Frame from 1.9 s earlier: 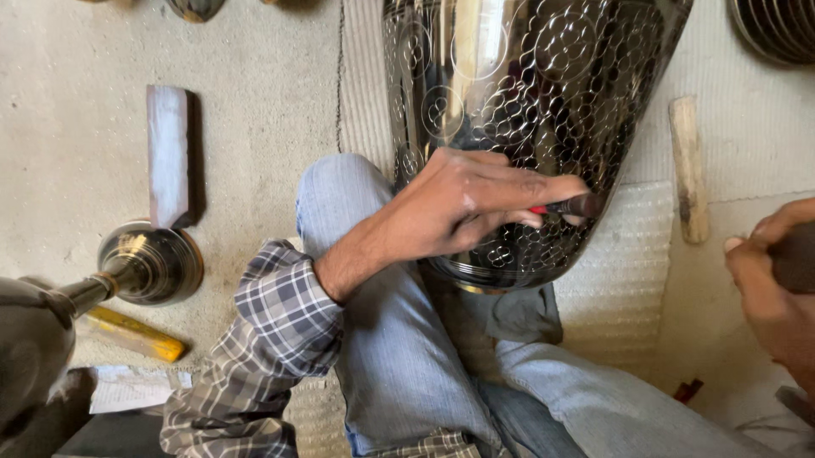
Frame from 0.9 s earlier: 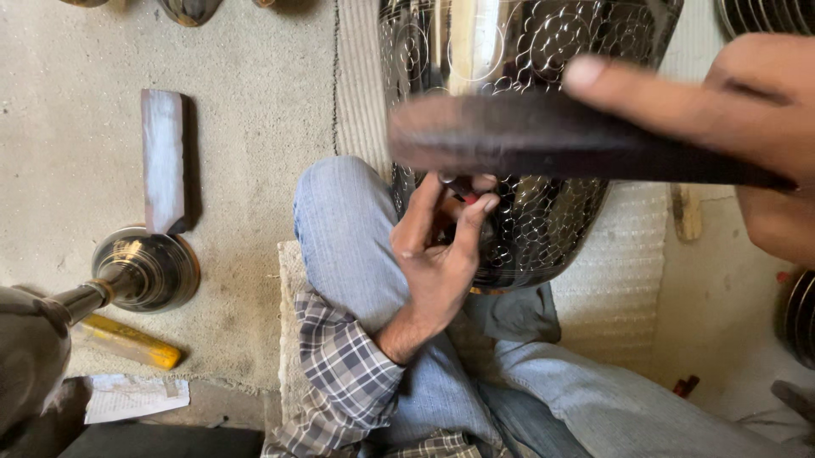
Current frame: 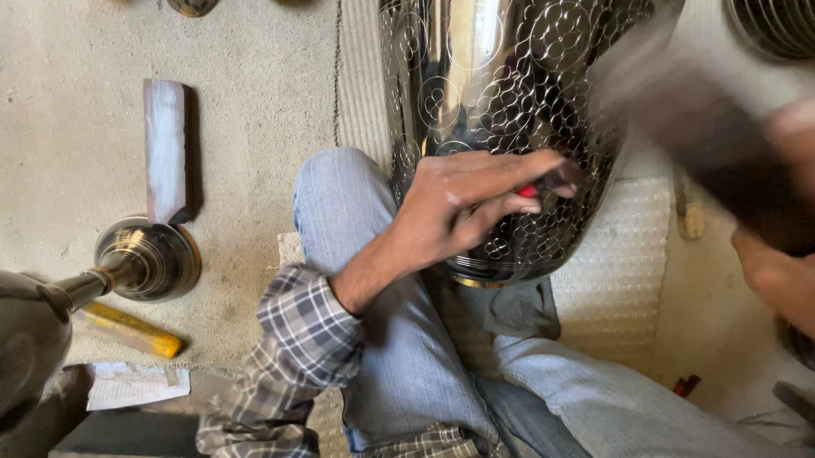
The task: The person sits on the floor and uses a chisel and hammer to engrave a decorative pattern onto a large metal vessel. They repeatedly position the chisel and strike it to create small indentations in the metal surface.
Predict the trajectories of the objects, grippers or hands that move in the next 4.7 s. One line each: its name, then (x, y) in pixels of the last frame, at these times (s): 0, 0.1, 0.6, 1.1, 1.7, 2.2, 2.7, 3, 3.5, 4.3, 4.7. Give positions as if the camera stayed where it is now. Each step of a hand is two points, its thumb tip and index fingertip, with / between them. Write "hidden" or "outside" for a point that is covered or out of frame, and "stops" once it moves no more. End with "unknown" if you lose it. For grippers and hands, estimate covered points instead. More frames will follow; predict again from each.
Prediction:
small chisel with red band: (545, 183) (556, 193) (578, 234) (530, 192) (497, 183) (516, 185) (550, 196) (568, 225) (575, 274) (576, 246) (572, 246)
dark wooden mallet stick: (713, 146) (701, 176) (767, 279) (664, 167) (647, 135) (684, 123) (770, 148) (686, 237) (753, 354) (762, 322) (764, 318)
left hand: (531, 196)/(558, 159) (534, 205)/(571, 170) (534, 227)/(602, 216) (518, 193)/(540, 162) (505, 200)/(500, 158) (519, 203)/(514, 158) (543, 213)/(567, 171) (550, 232)/(594, 207) (525, 250)/(595, 267) (545, 241)/(607, 229) (546, 243)/(599, 232)
right hand: (727, 228)/(722, 192) (721, 244)/(723, 214) (704, 277)/(726, 265) (726, 237)/(723, 184) (717, 188)/(701, 143) (743, 194)/(730, 145) (730, 236)/(733, 216) (708, 295)/(723, 296) (685, 306)/(733, 308) (709, 285)/(730, 293) (705, 282)/(760, 274)

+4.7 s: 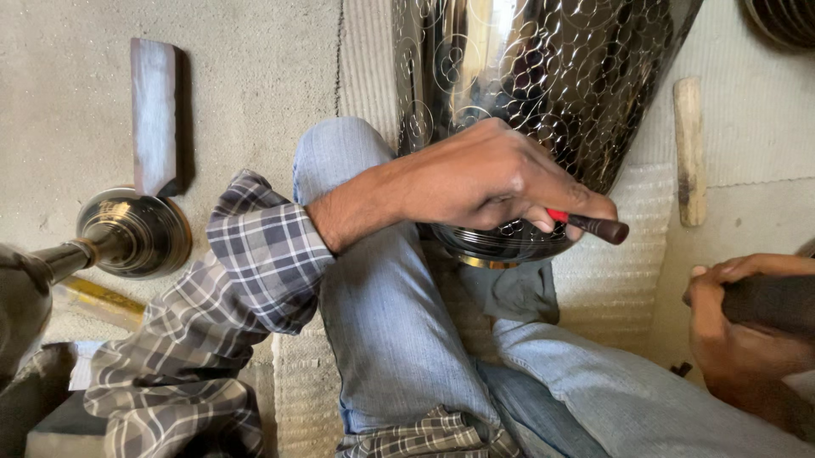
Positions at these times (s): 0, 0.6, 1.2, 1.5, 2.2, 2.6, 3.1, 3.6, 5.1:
small chisel with red band: (585, 223) (569, 190) (580, 224) (571, 243) (574, 216) (549, 183) (481, 184) (463, 187) (476, 155)
dark wooden mallet stick: (767, 303) (772, 293) (772, 260) (661, 264) (781, 270) (765, 152) (609, 151) (580, 148) (717, 76)
left hand: (557, 220)/(614, 208) (542, 202)/(582, 170) (549, 220)/(600, 207) (530, 214)/(601, 236) (534, 200)/(592, 200) (529, 180)/(563, 157) (493, 181)/(485, 149) (480, 191)/(440, 165) (515, 166)/(466, 130)
right hand: (708, 268)/(766, 258) (752, 276)/(761, 291) (703, 281)/(722, 277) (692, 279)/(728, 264) (729, 282)/(750, 267) (729, 241)/(739, 202) (733, 166)/(656, 128) (732, 160)/(599, 110) (706, 227)/(728, 146)

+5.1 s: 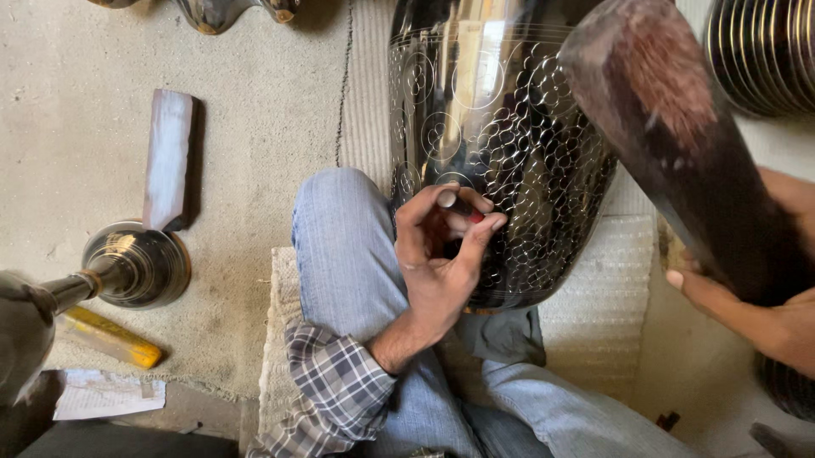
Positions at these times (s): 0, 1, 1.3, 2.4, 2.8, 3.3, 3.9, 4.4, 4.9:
small chisel with red band: (461, 209) (489, 206) (502, 211) (498, 201) (502, 209) (488, 211) (537, 219) (546, 239) (483, 209)
dark wooden mallet stick: (681, 146) (612, 163) (636, 193) (666, 164) (654, 153) (635, 141) (698, 169) (666, 251) (656, 181)
left hand: (498, 220)/(452, 187) (503, 224)/(482, 189) (514, 219)/(502, 171) (505, 223)/(503, 173) (506, 228)/(504, 185) (502, 227)/(486, 187) (526, 242)/(541, 198) (528, 240)/(572, 221) (499, 228)/(485, 191)
right hand: (678, 282)/(694, 208) (720, 201)/(671, 139) (723, 223)/(691, 149) (730, 247)/(736, 170) (724, 237)/(711, 165) (713, 228)/(670, 168) (720, 256)/(721, 187) (704, 308)/(736, 262) (699, 255)/(715, 193)

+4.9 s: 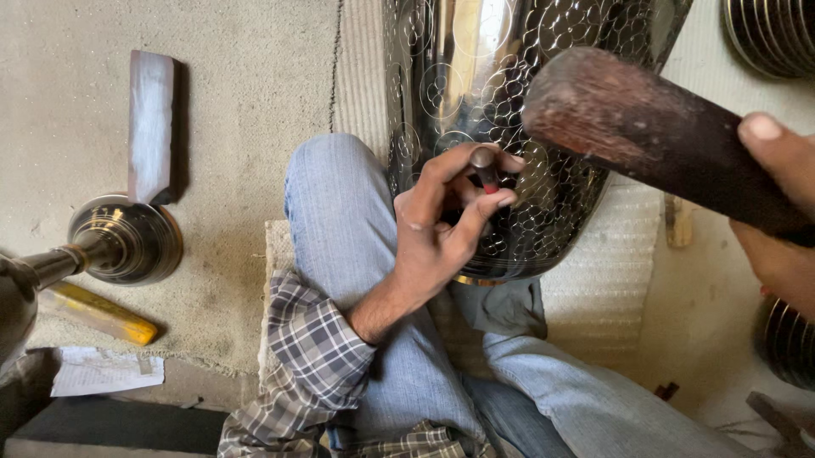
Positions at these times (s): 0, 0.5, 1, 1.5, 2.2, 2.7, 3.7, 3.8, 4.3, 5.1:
small chisel with red band: (486, 174) (485, 180) (470, 181) (450, 184) (382, 178) (397, 176) (471, 166) (473, 169) (474, 170) (486, 177)
dark wooden mallet stick: (669, 142) (774, 78) (680, 84) (680, 143) (570, 266) (633, 271) (789, 57) (808, 57) (579, 112) (601, 141)
left hand: (502, 195)/(488, 154) (497, 192)/(486, 157) (487, 192)/(471, 158) (470, 196)/(454, 157) (405, 187)/(369, 152) (416, 183)/(380, 141) (489, 182)/(472, 141) (488, 184)/(474, 146) (490, 188)/(472, 152) (499, 194)/(481, 152)
right hand: (711, 221)/(732, 154) (703, 203)/(688, 125) (701, 180)/(715, 64) (654, 224)/(736, 123) (533, 293)/(587, 225) (603, 296)/(641, 224) (703, 186)/outside (706, 182)/outside (691, 180)/(607, 103) (704, 203)/(657, 93)

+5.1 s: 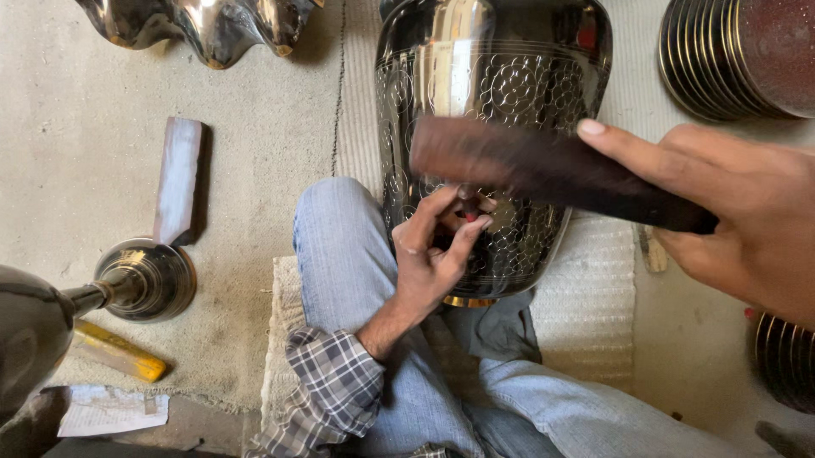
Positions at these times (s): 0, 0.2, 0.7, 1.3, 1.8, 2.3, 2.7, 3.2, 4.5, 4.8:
small chisel with red band: (469, 207) (476, 207) (475, 210) (482, 218) (465, 219) (479, 217) (528, 235) (540, 280) hidden hidden
dark wooden mallet stick: (560, 172) (575, 171) (642, 126) (581, 168) (556, 194) (662, 145) (667, 234) (612, 307) (572, 320) (572, 320)
left hand: (481, 222)/(462, 186) (480, 224)/(470, 190) (481, 224)/(485, 188) (484, 232)/(485, 202) (475, 226)/(460, 199) (485, 231)/(483, 197) (507, 248)/(542, 222) (498, 267)/(560, 279) (300, 359)/(289, 334) (304, 357)/(294, 334)
right hand: (653, 220)/(595, 132) (653, 225)/(600, 143) (670, 222)/(693, 135) (640, 234)/(616, 144) (660, 243)/(598, 163) (660, 236)/(665, 198) (648, 292)/(682, 223) (628, 294)/(657, 278) (418, 338)/(427, 281) (350, 338)/(342, 279)

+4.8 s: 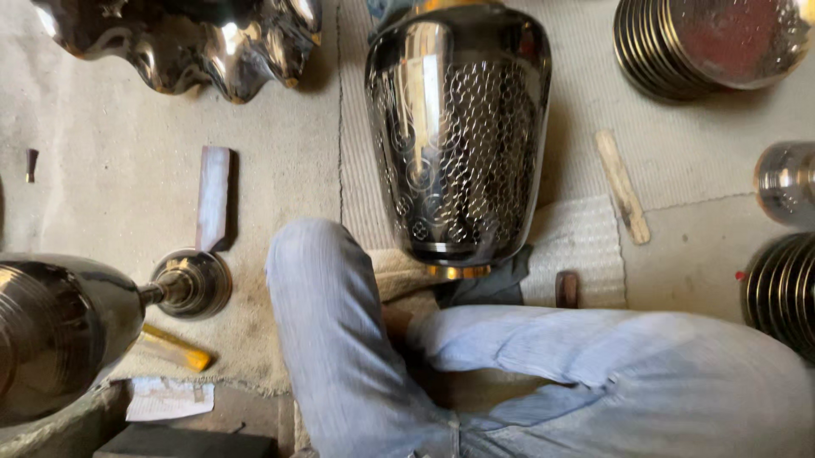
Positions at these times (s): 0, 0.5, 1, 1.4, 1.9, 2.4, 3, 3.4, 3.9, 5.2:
small chisel with red band: hidden hidden hidden hidden (338, 237) (444, 196) (455, 196) (459, 199) (480, 193) (526, 237)
dark wooden mallet stick: (568, 290) hidden hidden hidden (727, 297) (688, 228) (635, 112) (660, 92) (591, 161) (619, 258)
left hand: (328, 350)/(318, 331) (334, 356)/(325, 339) (328, 353)/(319, 338) (330, 357)/(321, 343) (356, 254)/(351, 236) (458, 211)/(444, 185) (468, 210)/(452, 175) (469, 212)/(456, 177) (482, 216)/(477, 172) (489, 230)/(528, 230)
right hand: (367, 326)/(356, 274) (477, 305)/(483, 255) (562, 298)/(586, 262) (599, 295)/(619, 259) (653, 316)/(665, 271) (632, 280)/(653, 232) (629, 220)/(646, 155) (639, 206)/(625, 131) (646, 222)/(609, 144) (632, 287)/(651, 260)

